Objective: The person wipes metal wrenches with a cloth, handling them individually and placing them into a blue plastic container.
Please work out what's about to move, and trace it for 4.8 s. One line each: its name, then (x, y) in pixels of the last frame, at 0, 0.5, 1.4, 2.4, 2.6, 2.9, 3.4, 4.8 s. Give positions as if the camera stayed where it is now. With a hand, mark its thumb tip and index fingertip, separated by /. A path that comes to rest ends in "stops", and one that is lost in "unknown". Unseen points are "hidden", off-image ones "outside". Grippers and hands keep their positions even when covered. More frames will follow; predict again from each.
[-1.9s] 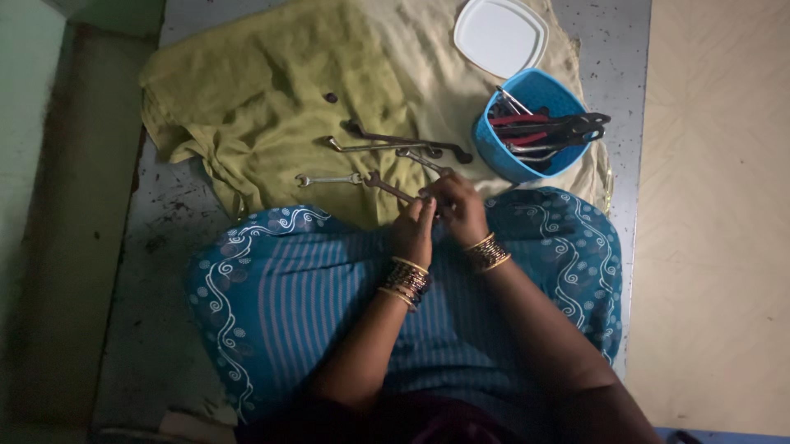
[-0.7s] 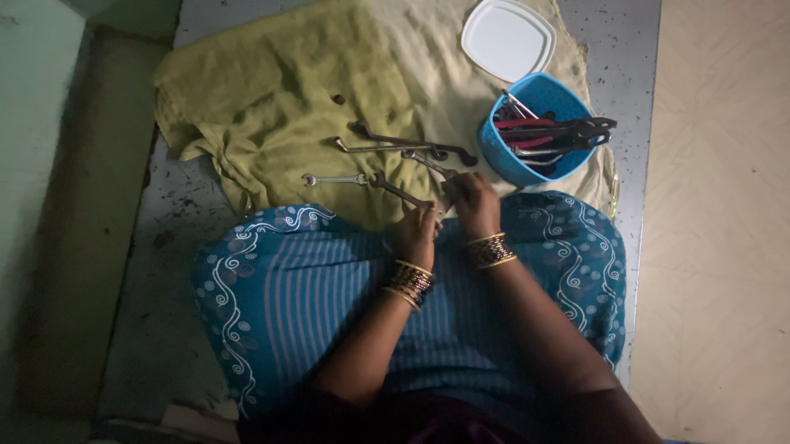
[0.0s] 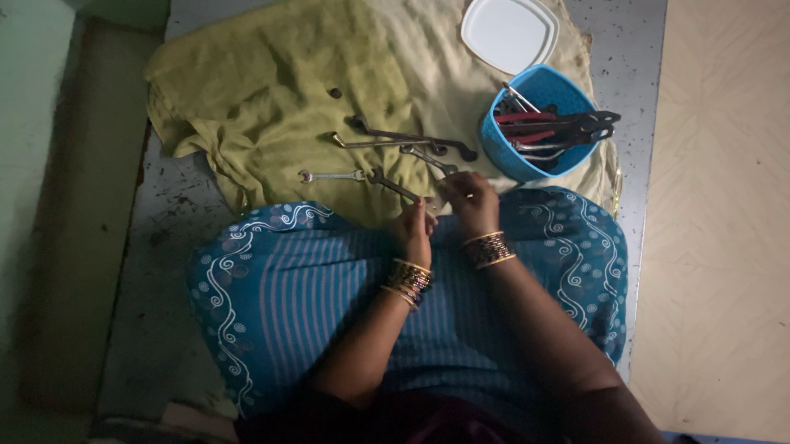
small grey-green rag: (446, 192) (434, 209) (448, 186) (443, 198) (442, 200) (450, 186) (453, 186) (459, 183)
flat hinged metal tool: hidden hidden hidden hidden hidden (435, 203) (443, 209) (449, 224)
left hand: (420, 196)/(430, 207) (414, 196)/(427, 198) (425, 201)/(434, 203) (424, 198)/(429, 199) (426, 196)/(431, 201) (433, 204)/(435, 204) (412, 194)/(423, 190) (442, 209)/(450, 210)
right hand: (446, 188)/(449, 182) (430, 201)/(430, 195) (446, 181)/(448, 181) (433, 204)/(431, 196) (439, 195)/(439, 188) (453, 180)/(451, 178) (461, 180)/(468, 174) (467, 183)/(477, 176)

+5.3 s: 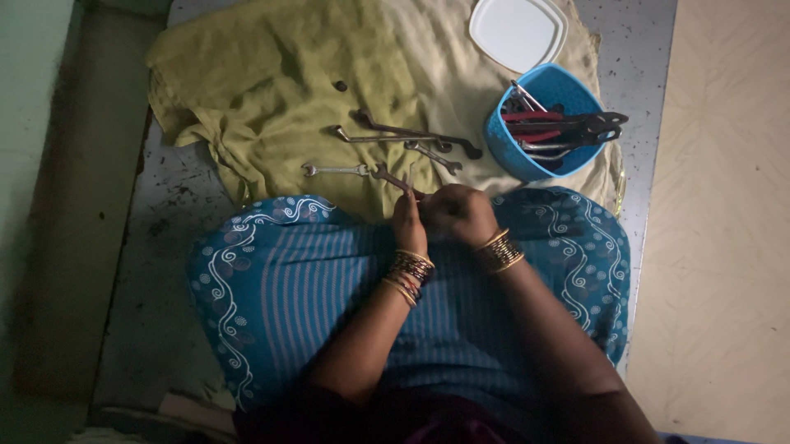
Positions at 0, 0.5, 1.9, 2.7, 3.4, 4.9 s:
small grey-green rag: hidden hidden (430, 195) (398, 229) (402, 237) (410, 219)
flat hinged metal tool: hidden hidden hidden (414, 194) (392, 193) (402, 208)
left hand: (407, 193)/(421, 198) (414, 195)/(424, 194) (412, 204)/(416, 178) (398, 196)/(409, 166) (371, 187)/(384, 164) (387, 190)/(405, 172)
right hand: (438, 217)/(434, 205) (426, 218)/(428, 208) (427, 206)/(433, 192) (406, 233)/(410, 218) (409, 242)/(409, 227) (413, 221)/(411, 210)

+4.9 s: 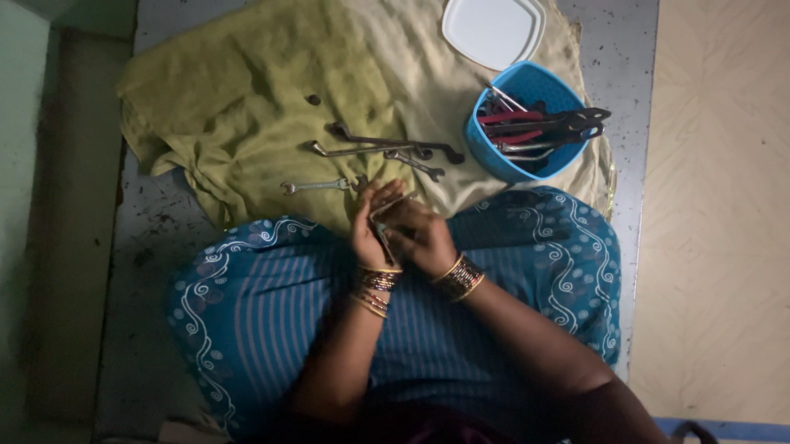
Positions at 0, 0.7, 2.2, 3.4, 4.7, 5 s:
small grey-green rag: (385, 232) (388, 224) hidden hidden (407, 208) (432, 185)
flat hinged metal tool: (379, 220) (379, 224) (402, 187) (381, 214) (400, 197) (411, 203)
left hand: (362, 202)/(379, 182) (353, 195)/(368, 186) (380, 199)/(396, 189) (353, 192)/(378, 177) (383, 199)/(392, 190) (399, 200)/(409, 196)
right hand: (388, 234)/(385, 223) (397, 242)/(386, 223) (395, 216)/(394, 204) (400, 225)/(398, 217) (414, 205)/(413, 196) (442, 181)/(442, 174)

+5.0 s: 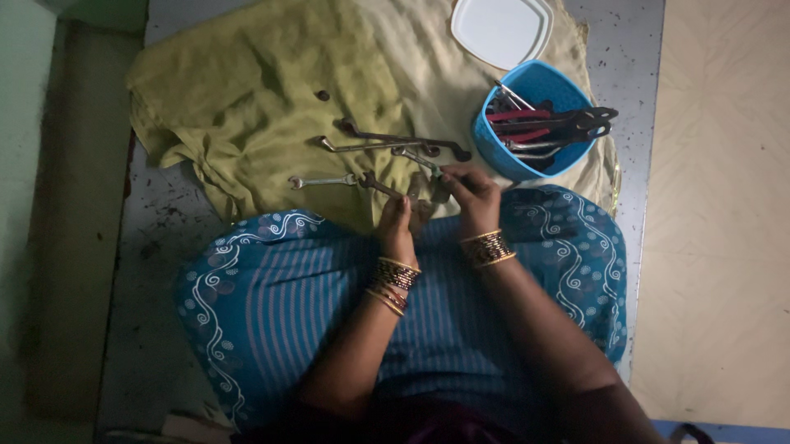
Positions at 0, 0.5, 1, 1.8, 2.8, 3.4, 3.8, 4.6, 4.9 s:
small grey-green rag: (436, 184) (402, 197) (389, 225) (434, 187) (392, 240) (391, 225) (407, 212) (438, 181) (433, 189)
flat hinged metal tool: (415, 201) (405, 191) (370, 199) (422, 216) (360, 202) (374, 200) (408, 197) (418, 226) (423, 228)
left hand: (403, 197)/(413, 195) (392, 199)/(400, 196) (350, 191)/(359, 189) (409, 201)/(416, 200) (334, 189)/(346, 190) (355, 193)/(363, 188) (395, 202)/(404, 195) (400, 196)/(418, 208) (411, 211)/(416, 202)
right hand: (445, 180)/(445, 173) (410, 209)/(412, 200) (400, 234)/(397, 221) (443, 179)/(448, 173) (402, 241)/(395, 233) (403, 230)/(401, 218) (415, 207)/(418, 201) (453, 179)/(452, 171) (438, 190)/(446, 179)

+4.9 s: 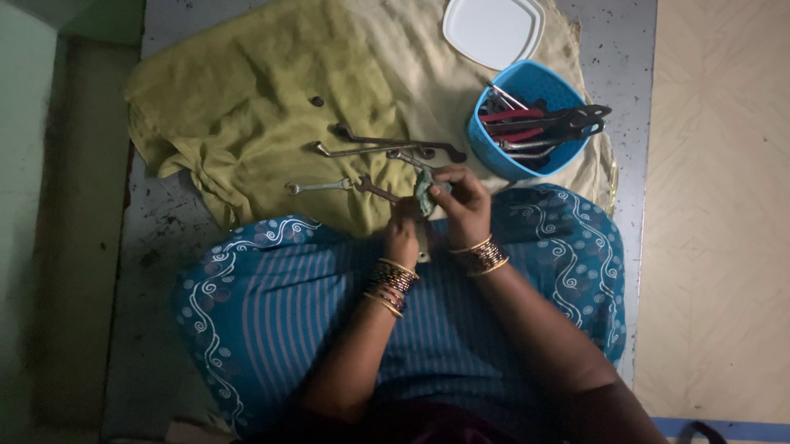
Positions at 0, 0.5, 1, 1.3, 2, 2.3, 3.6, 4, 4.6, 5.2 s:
small grey-green rag: (427, 191) (425, 197) (411, 203) (422, 196) (412, 165) (411, 163) (415, 160) (393, 174) (396, 178) (399, 180)
flat hinged metal tool: (421, 229) (428, 234) (405, 218) (421, 230) (404, 168) (400, 187) (404, 190) (387, 167) (396, 169) (396, 162)
left hand: (408, 214)/(413, 204) (418, 217)/(423, 206) (398, 201)/(406, 195) (413, 214)/(416, 199) (400, 171)/(382, 137) (397, 183)/(393, 159) (393, 186)/(397, 172) (377, 168)/(377, 160) (382, 170)/(383, 163) (383, 176)/(384, 164)
right hand: (433, 192)/(440, 181) (431, 194)/(437, 189) (416, 204)/(419, 198) (428, 196)/(434, 190) (424, 165)/(433, 154) (420, 164)/(429, 153) (421, 159)/(431, 152) (399, 181)/(401, 174) (405, 176)/(408, 169) (407, 172)/(409, 165)

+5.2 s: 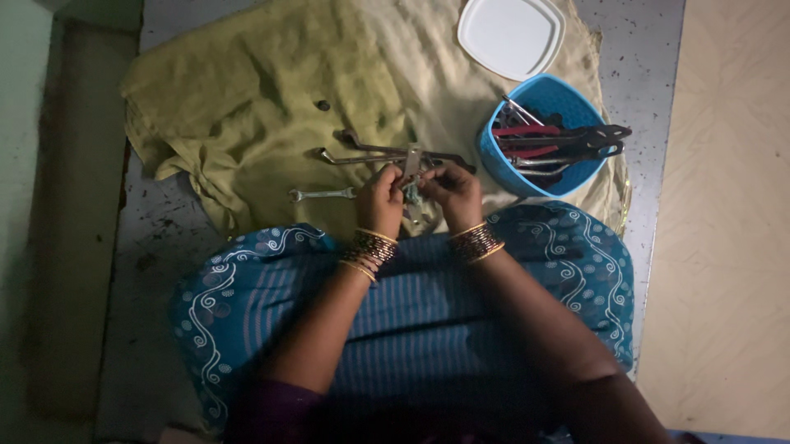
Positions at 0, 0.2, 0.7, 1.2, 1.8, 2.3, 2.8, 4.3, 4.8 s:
small grey-green rag: (413, 192) (399, 195) (416, 186) (429, 172) (392, 216) (436, 201) (452, 213) hidden hidden
flat hinged metal tool: (412, 174) (393, 168) (407, 174) (421, 194) (382, 169) (395, 165) (425, 180) hidden hidden
left hand: (397, 187)/(399, 175) (383, 173)/(384, 167) (399, 182)/(399, 172) (412, 201)/(416, 185) (378, 166)/(377, 161) (382, 164)/(377, 163) (415, 179)/(413, 167) (403, 167)/(400, 159) (354, 142)/(354, 137)
right hand: (423, 184)/(426, 178) (411, 196)/(412, 190) (420, 184)/(425, 176) (441, 166)/(447, 161) (409, 212)/(408, 205) (436, 165)/(430, 171) (436, 186)/(423, 196) (587, 162)/(588, 151) (421, 194)/(425, 190)

